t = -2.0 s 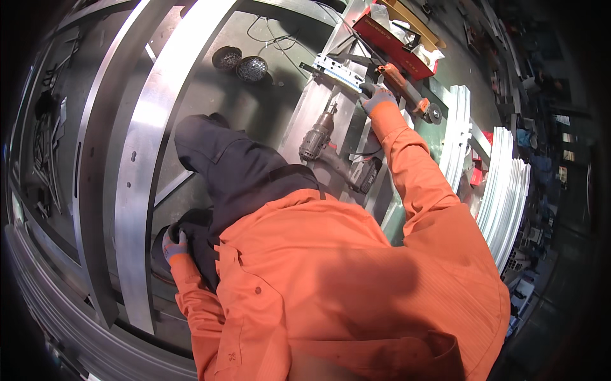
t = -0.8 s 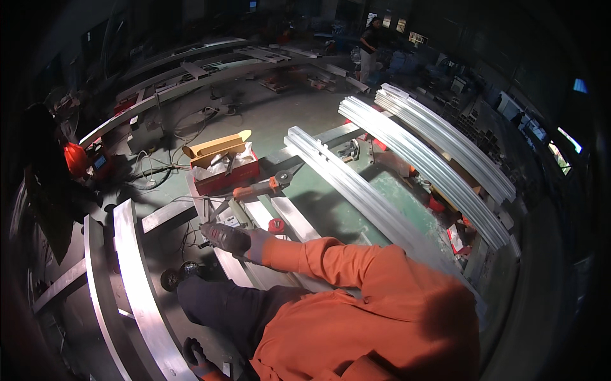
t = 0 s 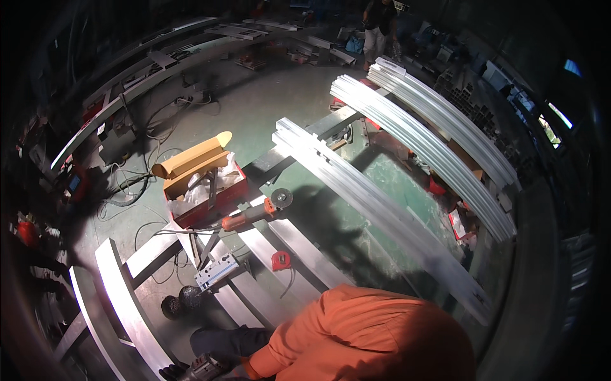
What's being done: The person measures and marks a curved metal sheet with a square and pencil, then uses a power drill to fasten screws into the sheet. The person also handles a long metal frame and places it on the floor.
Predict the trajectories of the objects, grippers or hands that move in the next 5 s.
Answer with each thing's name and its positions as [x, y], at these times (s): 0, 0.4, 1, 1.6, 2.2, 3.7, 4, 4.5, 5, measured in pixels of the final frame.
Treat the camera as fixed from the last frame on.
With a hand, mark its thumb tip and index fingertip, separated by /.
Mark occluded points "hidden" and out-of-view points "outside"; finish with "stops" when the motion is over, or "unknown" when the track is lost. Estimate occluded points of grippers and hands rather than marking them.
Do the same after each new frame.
cordless power drill: [205, 368] [202, 353] outside outside outside outside outside outside [217, 358]
left hand: outside/[165, 370] [167, 365]/[167, 350] outside outside outside outside outside outside outside
right hand: [219, 376]/[212, 375] [222, 358]/[215, 357] [232, 380]/[225, 379] outside outside outside outside outside [238, 374]/[232, 372]

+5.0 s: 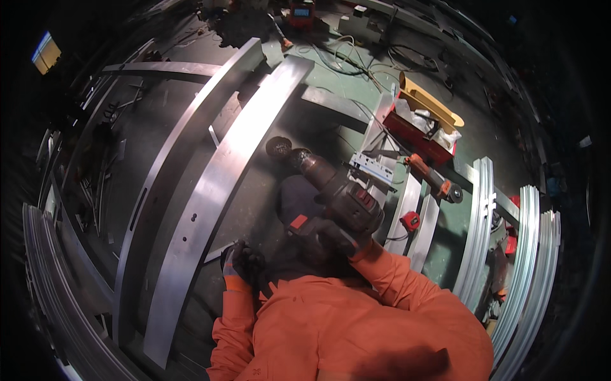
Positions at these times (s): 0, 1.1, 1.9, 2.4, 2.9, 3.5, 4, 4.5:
cordless power drill: [342, 200] [355, 198] stops
short silver drill bit: hidden hidden [258, 245] [296, 215] [383, 191] [343, 169] [304, 165] [296, 169]
left hand: [237, 244]/[243, 244] [256, 248]/[257, 242] [249, 246]/[246, 245] [231, 234]/[238, 239] [237, 233]/[244, 245] [249, 248]/[247, 248] [245, 250]/[247, 254] [250, 264]/[249, 261]
right hand: [322, 230]/[322, 223] [356, 215]/[362, 204] [281, 247]/[278, 231] [308, 230]/[305, 226] [384, 200]/[380, 202] [346, 180]/[338, 184] [299, 165]/[298, 175] [292, 172]/[292, 178]

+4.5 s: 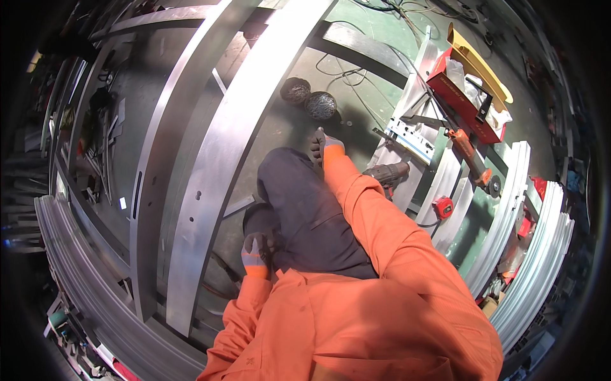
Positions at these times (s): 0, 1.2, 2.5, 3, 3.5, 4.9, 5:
cordless power drill: [386, 176] [373, 174] [380, 169] [386, 167] [378, 167] [395, 169] [390, 169]
left hand: [266, 241]/[265, 238] [254, 221]/[257, 220] [271, 233]/[274, 234] [230, 245]/[213, 238] [223, 260]/[197, 255] [233, 260]/[202, 255] [235, 257]/[204, 251]
right hand: [315, 133]/[315, 140] [379, 192]/[386, 179] [382, 187]/[378, 179] [383, 174]/[377, 175] [370, 182]/[368, 178] [381, 182]/[380, 181] [386, 183]/[386, 182]

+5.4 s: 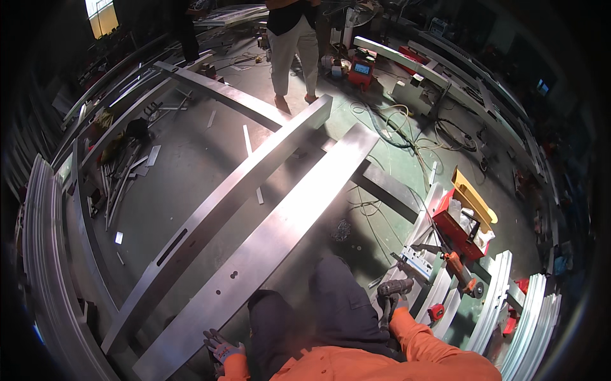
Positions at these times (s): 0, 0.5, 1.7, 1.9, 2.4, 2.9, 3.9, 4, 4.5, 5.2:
cordless power drill: [392, 290] [393, 297] hidden hidden [402, 238] [402, 238] [402, 238] [402, 238] [402, 238] hidden
left hand: [239, 345]/[208, 331] [229, 343]/[204, 326] [247, 297]/[244, 294] [239, 283]/[235, 283] [229, 265]/[229, 267] [224, 246]/[225, 248] [227, 266]/[228, 270] [228, 265]/[229, 270] [231, 283]/[231, 284] [287, 163]/[263, 157]
right hand: [383, 299]/[382, 295] [384, 312]/[391, 306] [378, 236]/[386, 235] [377, 237]/[384, 235] [389, 250]/[393, 251] [374, 222]/[378, 225] [386, 247]/[389, 251] [387, 248]/[389, 252] [391, 234]/[391, 236] [345, 174]/[342, 176]

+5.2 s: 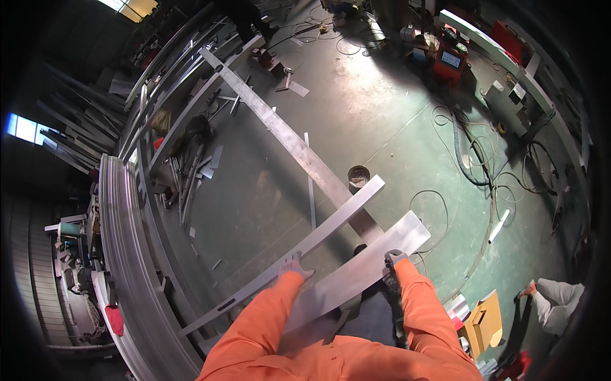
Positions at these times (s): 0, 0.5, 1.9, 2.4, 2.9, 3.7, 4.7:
round metal tin of bits: [359, 176] [359, 176] [363, 178] [366, 179] [387, 203] [360, 284] [360, 280]
left hand: [314, 274]/[297, 253] [330, 239]/[321, 228] [289, 209]/[280, 193] [291, 211]/[282, 196] [296, 201]/[284, 192] [337, 241]/[327, 228] [298, 319]/[296, 311]
right hand: [387, 255]/[385, 254] [383, 241]/[387, 246] [370, 189]/[372, 196] [365, 199]/[371, 197] [392, 218]/[389, 226] [356, 299]/[351, 303] [357, 284]/[363, 276]

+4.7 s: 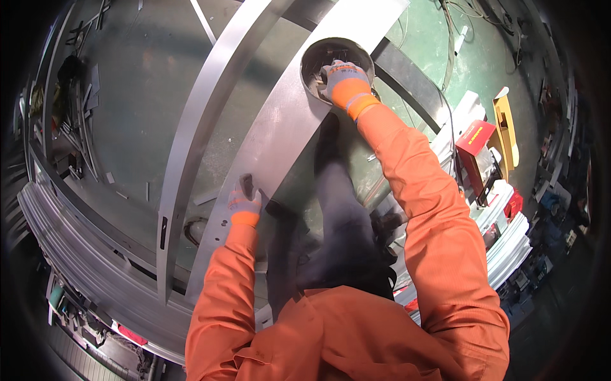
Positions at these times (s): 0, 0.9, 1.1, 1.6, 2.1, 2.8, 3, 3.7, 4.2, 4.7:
cordless power drill: [387, 225] [387, 225] [387, 225] [387, 225] [387, 225] [387, 225] [387, 225] [387, 225] [381, 191] [416, 211]
thin screwdriver bit: hidden hidden hidden hidden [324, 133] [265, 252] [269, 253] [277, 258] [247, 253] [276, 257]
left hand: [257, 189]/[248, 178] [259, 186]/[252, 174] [259, 185]/[251, 174] [258, 187]/[251, 174] [258, 181]/[248, 168] [263, 261]/[262, 255] [267, 261]/[268, 255] [268, 257]/[266, 247] [236, 254]/[246, 248] [266, 260]/[269, 252]
right hand: [324, 86]/[328, 74] [328, 67]/[329, 56] [348, 63]/[338, 53] [329, 65]/[316, 52] [322, 143]/[320, 124] [288, 221]/[292, 214] [277, 254]/[276, 246] [284, 267]/[281, 261] [373, 204]/[385, 195] [398, 223]/[409, 217]

